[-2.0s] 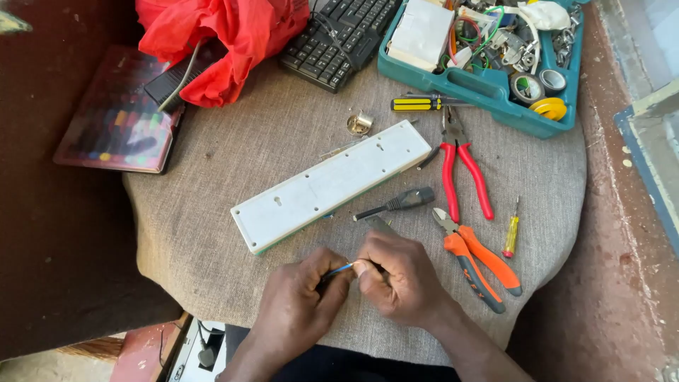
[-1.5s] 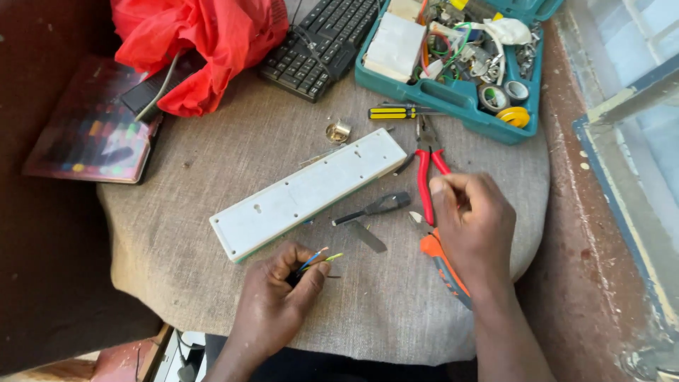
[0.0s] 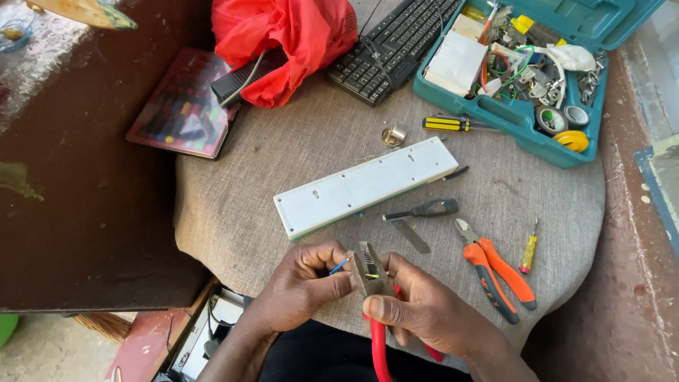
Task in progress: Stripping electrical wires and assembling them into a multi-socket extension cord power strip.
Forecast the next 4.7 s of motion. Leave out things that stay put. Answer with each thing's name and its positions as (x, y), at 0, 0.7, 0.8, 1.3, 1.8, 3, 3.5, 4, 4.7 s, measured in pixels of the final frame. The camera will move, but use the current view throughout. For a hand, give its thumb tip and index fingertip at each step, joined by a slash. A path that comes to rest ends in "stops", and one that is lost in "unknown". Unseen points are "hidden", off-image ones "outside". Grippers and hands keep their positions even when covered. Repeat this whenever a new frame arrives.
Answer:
black cable with colored wires: (336, 270) (342, 288) (345, 294) (244, 302) (153, 309) (348, 239) (351, 241) (348, 241) (352, 236)
red-handled pliers: (383, 305) (381, 310) (380, 310) (337, 364) hidden (500, 200) (492, 187) stops
small yellow tester screwdriver with red cap: (530, 249) (530, 249) (530, 249) (530, 249) (530, 249) (530, 249) (530, 249) (531, 241) (501, 142)
left hand: (360, 280)/(353, 283) (367, 297)/(367, 300) (370, 305)/(372, 304) (301, 342)/(313, 367) (463, 292)/(488, 268) (350, 245)/(357, 256) (357, 243)/(358, 251) stops
right hand: (365, 303)/(369, 293) (354, 322)/(358, 253) (360, 324)/(354, 271) (327, 381)/(328, 329) unknown

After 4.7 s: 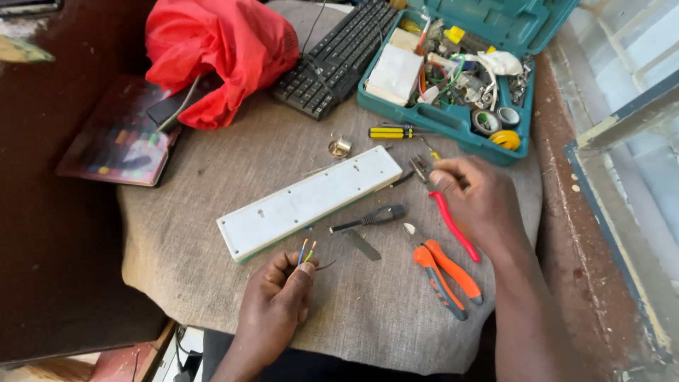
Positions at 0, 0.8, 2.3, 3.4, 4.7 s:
black cable with colored wires: (303, 260) (298, 262) (291, 274) (315, 261) (297, 285)
gray utility knife blade: (363, 245) (357, 247) (326, 259) (335, 273) (323, 275)
left hand: (309, 268)/(311, 275) (306, 267)/(309, 267) (296, 281)/(300, 267) (320, 271)/(326, 267) (326, 274)/(334, 283)
right hand: (434, 180)/(432, 172) (360, 262)/(364, 249) (329, 268)/(323, 264) (343, 283)/(339, 277) (339, 278)/(332, 301)

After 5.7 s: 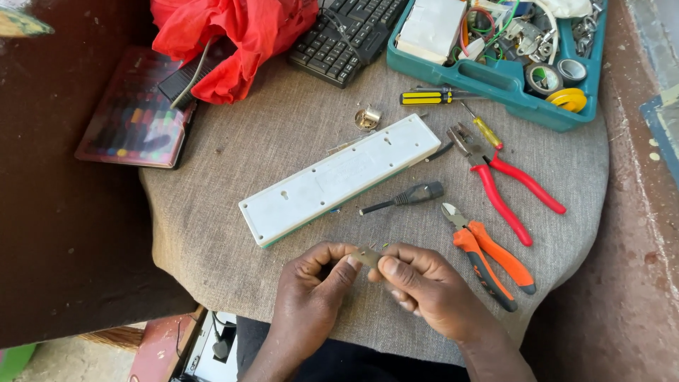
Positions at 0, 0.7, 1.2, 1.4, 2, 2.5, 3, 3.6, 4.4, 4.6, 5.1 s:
black cable with colored wires: (328, 270) (334, 264) (340, 258) (335, 264) (334, 267) (338, 264) (337, 267) stops
gray utility knife blade: (367, 258) (361, 257) (359, 259) (360, 257) (361, 255) (361, 256) (360, 257) (408, 229) (363, 258) stops
left hand: (357, 258)/(365, 258) (361, 256)/(366, 265) (361, 254)/(367, 258) (360, 252)/(368, 267) (360, 257)/(370, 271) (361, 259)/(363, 264) (363, 252)/(367, 272) (359, 257)/(362, 272) (362, 259)/(371, 272) stops
right hand: (386, 262)/(374, 284) (380, 262)/(370, 283) (378, 263)/(366, 285) (379, 261)/(368, 284) (380, 261)/(371, 282) (379, 262)/(371, 284) (380, 261)/(369, 282) (419, 238)/(402, 255) (382, 264)/(371, 284) stops

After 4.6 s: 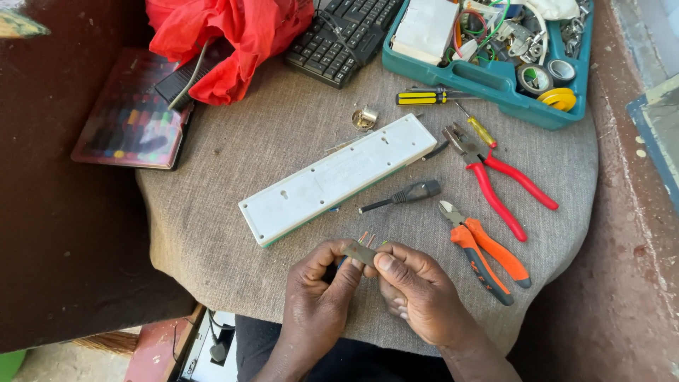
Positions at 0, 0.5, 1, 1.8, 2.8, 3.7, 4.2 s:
black cable with colored wires: (336, 265) (336, 268) (337, 269) (347, 264) (351, 266) stops
left hand: (361, 257)/(370, 265) (360, 256)/(371, 266) (358, 253)/(365, 270) (355, 259)/(363, 280) (358, 260)/(366, 280) (355, 259)/(361, 271) (356, 261)/(364, 280)
right hand: (381, 259)/(371, 279) (379, 259)/(370, 278) (374, 262)/(368, 287) (376, 262)/(371, 288) (377, 259)/(373, 284) (374, 262)/(370, 288) (377, 263)/(373, 292)

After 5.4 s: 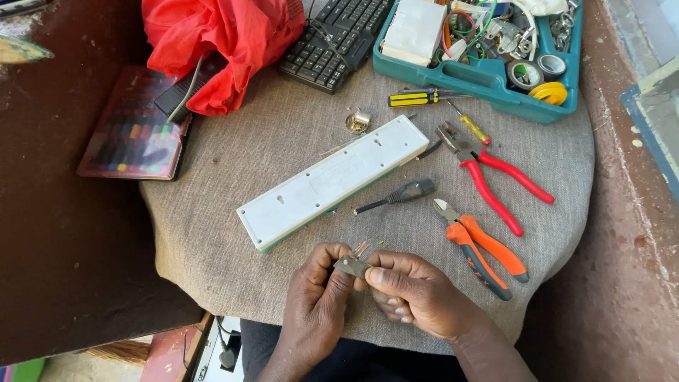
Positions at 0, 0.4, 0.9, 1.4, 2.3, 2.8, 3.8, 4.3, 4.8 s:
black cable with colored wires: (346, 259) (349, 266) (348, 267) (335, 273) (331, 273) (331, 272) (329, 272) (333, 271) (331, 278)
right hand: (370, 275)/(360, 292) (370, 270)/(361, 294) (370, 267)/(363, 290) (379, 282)/(374, 306) (372, 269)/(364, 289) (370, 282)/(362, 304) (373, 271)/(364, 292) (373, 271)/(366, 294) (375, 274)/(368, 297)

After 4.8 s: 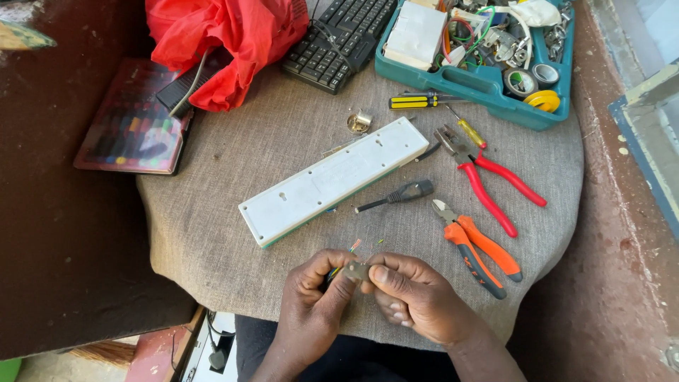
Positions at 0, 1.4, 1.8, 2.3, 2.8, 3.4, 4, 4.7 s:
black cable with colored wires: (334, 273) (326, 258) (307, 269) (312, 278) (317, 279) (330, 295) (335, 288) (336, 291)
red-handled pliers: (472, 164) (499, 171) (384, 281) (373, 295) (365, 296) (367, 302) (363, 303) (370, 312)
gray utility knife blade: (358, 271) (388, 232) stops
left hand: (354, 266)/(359, 276) (345, 253)/(348, 262) (331, 264)/(335, 266) (333, 269)/(337, 279) (335, 274)/(335, 276) (347, 296)/(341, 296) (348, 304)/(338, 300) (350, 316)/(339, 321)
right hand: (376, 270)/(369, 293) (492, 159)/(476, 152) (380, 288)/(357, 269) (360, 300)/(341, 272) (343, 300)/(333, 244) (343, 308)/(327, 268) (342, 316)/(340, 242) (359, 331)/(330, 285)

